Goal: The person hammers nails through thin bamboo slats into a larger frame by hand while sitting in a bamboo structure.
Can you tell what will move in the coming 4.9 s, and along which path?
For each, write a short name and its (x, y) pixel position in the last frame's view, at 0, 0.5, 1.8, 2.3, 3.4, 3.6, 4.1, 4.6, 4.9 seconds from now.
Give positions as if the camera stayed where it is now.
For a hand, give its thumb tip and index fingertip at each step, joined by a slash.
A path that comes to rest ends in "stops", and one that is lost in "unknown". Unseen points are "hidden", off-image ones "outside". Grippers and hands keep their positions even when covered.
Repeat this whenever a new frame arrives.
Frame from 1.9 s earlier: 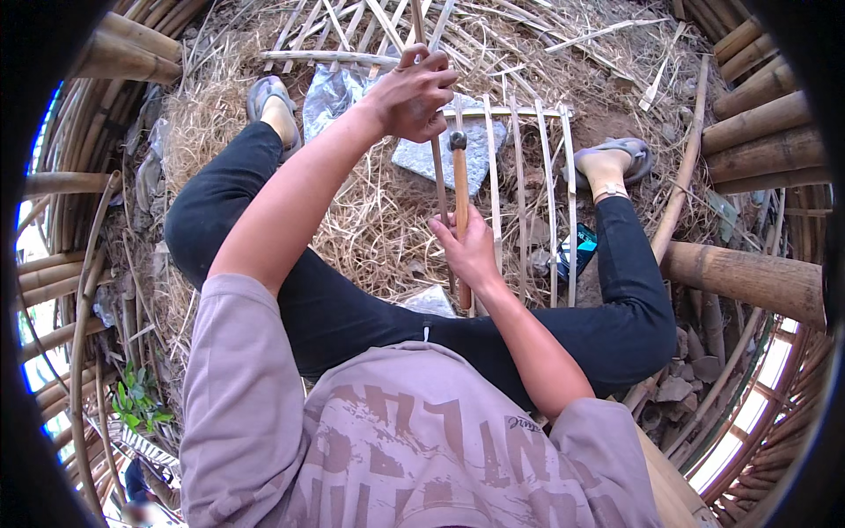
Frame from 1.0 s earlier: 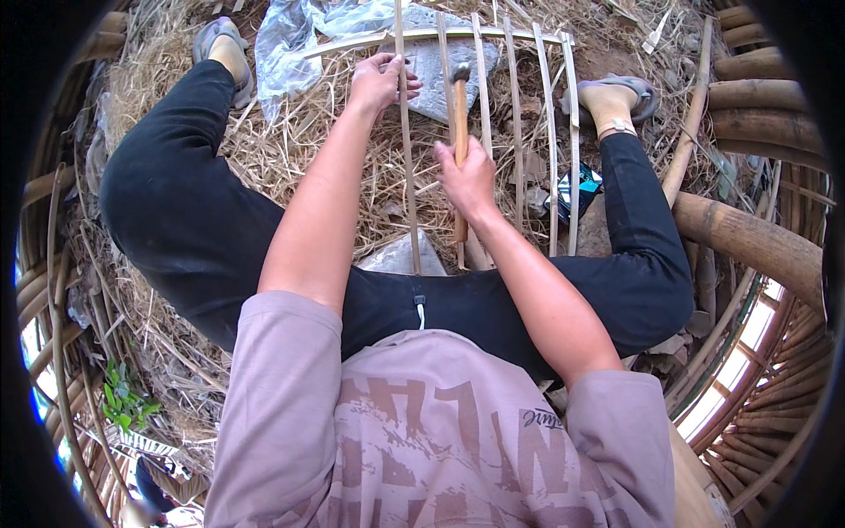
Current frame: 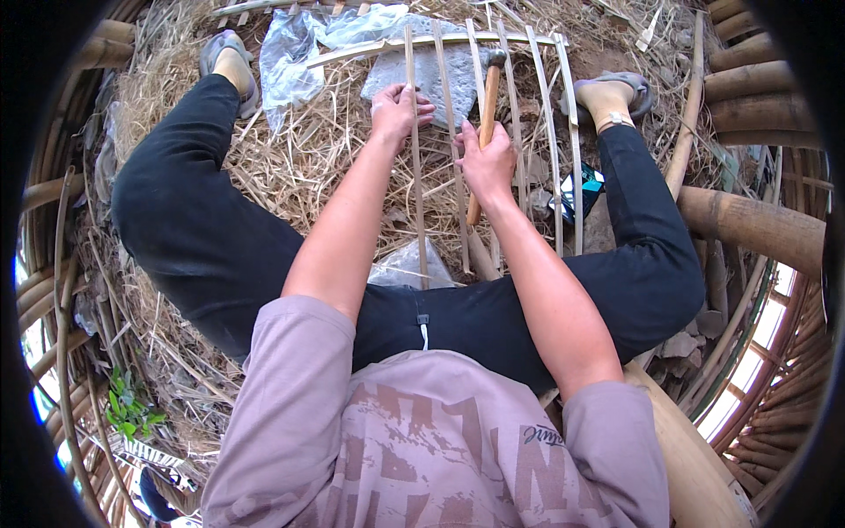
ball-peen hammer with wooden handle: (487, 121) (485, 121) (482, 121) (483, 119) (515, 65) (520, 69) (525, 75) stops
thin bamboo slat: (416, 153) (420, 157) (414, 148) (417, 145) (434, 145) (439, 145) (437, 140) (441, 140) (446, 144)
left hand: (411, 86)/(418, 90) (410, 94)/(420, 97) (406, 87)/(415, 94) (407, 91)/(412, 106) (424, 94)/(433, 110) (428, 95)/(437, 111) (426, 89)/(439, 106) (430, 90)/(441, 104) (433, 95)/(444, 108)
right hand: (464, 124)/(470, 135) (462, 128)/(469, 139) (462, 129)/(464, 139) (468, 133)/(481, 146) (516, 80)/(527, 81) (519, 83)/(531, 85) (526, 86)/(537, 88) (529, 79)/(541, 80) (532, 84)/(544, 86)

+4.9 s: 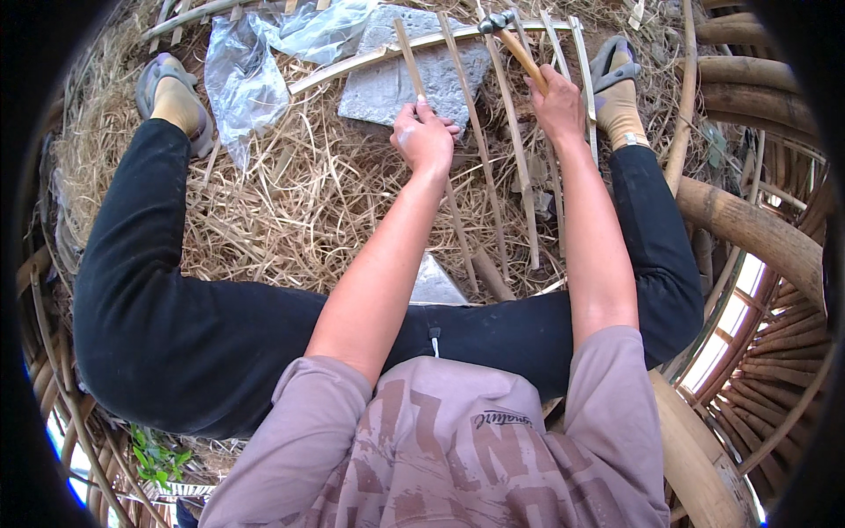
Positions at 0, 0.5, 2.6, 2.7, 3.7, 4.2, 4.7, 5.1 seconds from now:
ball-peen hammer with wooden handle: (526, 62) (526, 61) (542, 67) (541, 67) (508, 64) (487, 115) (469, 142) (483, 146)
thin bamboo slat: (440, 153) (441, 151) (454, 147) (454, 147) (466, 151) (452, 152) (460, 149) (462, 150)
left hand: (420, 98)/(432, 111) (424, 98)/(433, 109) (437, 98)/(448, 107) (436, 98)/(448, 107) (441, 104)/(451, 109) (430, 97)/(432, 100) (430, 98)/(433, 98) (406, 67)/(385, 67)
right hand: (529, 78)/(540, 78) (530, 77)/(543, 78) (552, 83)/(561, 79) (552, 83)/(560, 79) (505, 79)/(512, 92) (485, 131)/(487, 134) (460, 153)/(465, 152) (467, 151)/(469, 160)

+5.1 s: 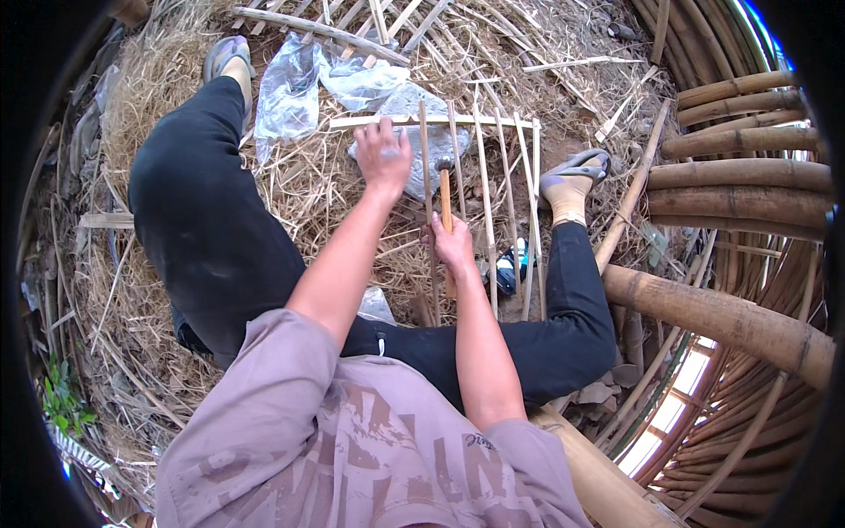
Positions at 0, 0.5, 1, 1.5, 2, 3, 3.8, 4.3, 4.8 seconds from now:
ball-peen hammer with wooden handle: (446, 214) (445, 214) (449, 215) (445, 218) (454, 220) (463, 222) (465, 218) (469, 218) (478, 184)
left hand: (408, 135)/(394, 131) (419, 119)/(377, 92) (419, 124)/(381, 98) (418, 122)/(382, 100) (421, 123)/(386, 94) (425, 123)/(388, 95) (422, 115)/(381, 85) (424, 118)/(386, 90) (420, 121)/(385, 98)
right hand: (433, 214)/(432, 224) (432, 216)/(432, 226) (433, 216)/(432, 225) (434, 217)/(432, 229) (439, 220)/(437, 229) (446, 222)/(439, 230) (450, 223)/(443, 231) (455, 217)/(449, 227) (463, 191)/(456, 195)

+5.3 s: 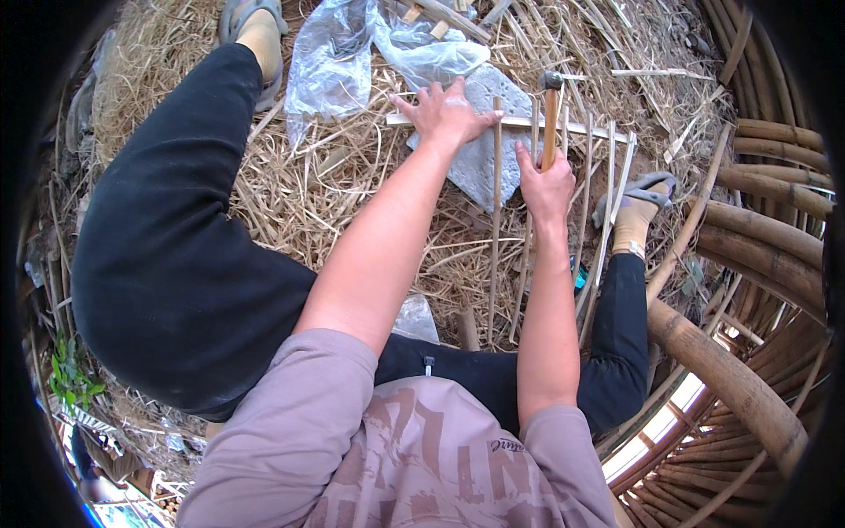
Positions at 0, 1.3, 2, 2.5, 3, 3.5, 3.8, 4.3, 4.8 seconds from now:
ball-peen hammer with wooden handle: (549, 139) (539, 156) (525, 122) stops
right hand: (521, 147)/(537, 164) (509, 164)/(525, 182) (494, 131)/(516, 141) (492, 129)/(511, 144) stops

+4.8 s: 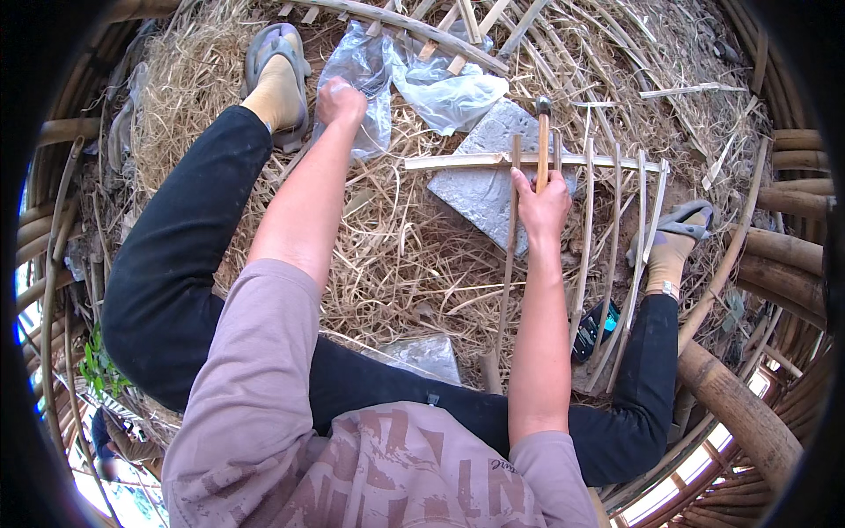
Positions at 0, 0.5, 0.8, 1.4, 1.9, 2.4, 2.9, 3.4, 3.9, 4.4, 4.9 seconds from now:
ball-peen hammer with wooden handle: (543, 161) (538, 161) (538, 162) (534, 163) (547, 172) (547, 203) (559, 282) (524, 293) (526, 297) (540, 299) (545, 304)
thin bamboo slat: (511, 257) (507, 256) (508, 258) (507, 259) (508, 266) (510, 274) (510, 271) (511, 274) (514, 274) (529, 273) (536, 274)
left hand: (351, 89)/(344, 88) (351, 86)/(348, 82) (360, 46)/(349, 43) (511, 130)/(506, 111) (523, 143)/(517, 115) stops
right hand: (513, 170)/(534, 183) (511, 171)/(532, 181) (510, 170)/(530, 181) (511, 170)/(533, 179) (506, 193)/(540, 194) (518, 219)/(543, 225) (541, 272)/(527, 286) (506, 294)/(507, 304) (511, 298)/(517, 308) (523, 303)/(527, 305) (531, 303)/(537, 307)

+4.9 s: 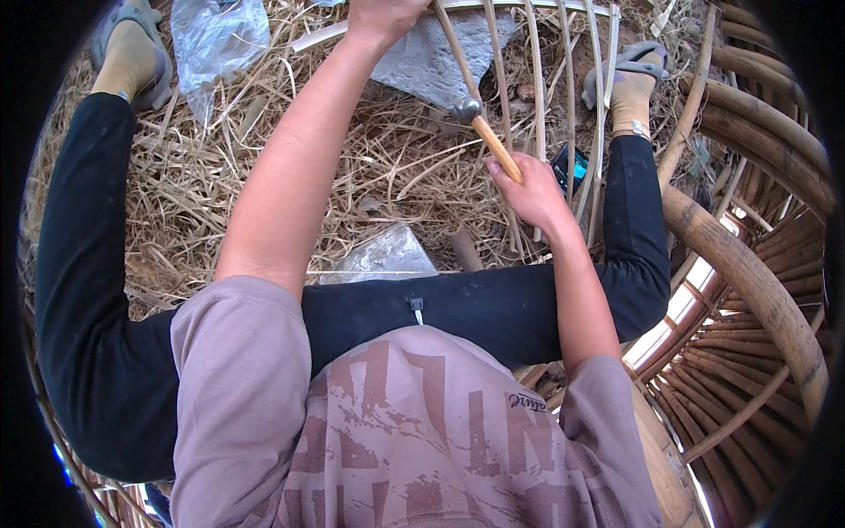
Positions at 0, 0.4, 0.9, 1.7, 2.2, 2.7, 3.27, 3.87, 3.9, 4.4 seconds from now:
ball-peen hammer with wooden handle: (506, 161) (522, 148) (495, 167) (487, 178) (505, 169) (504, 170) (501, 173) (503, 166) (505, 166) (498, 177)
thin bamboo slat: (488, 129) (483, 127) (460, 133) (460, 136) (459, 134) (456, 134) (454, 135) (465, 132) (468, 133) (460, 138)
right hand: (489, 164)/(496, 167) (507, 158)/(508, 162) (478, 176)/(479, 180) (468, 185)/(456, 178) (480, 177)/(469, 177) (478, 171)/(464, 176) (473, 177)/(458, 176) (476, 170)/(462, 161) (477, 170)/(464, 161) (471, 178)/(458, 167)

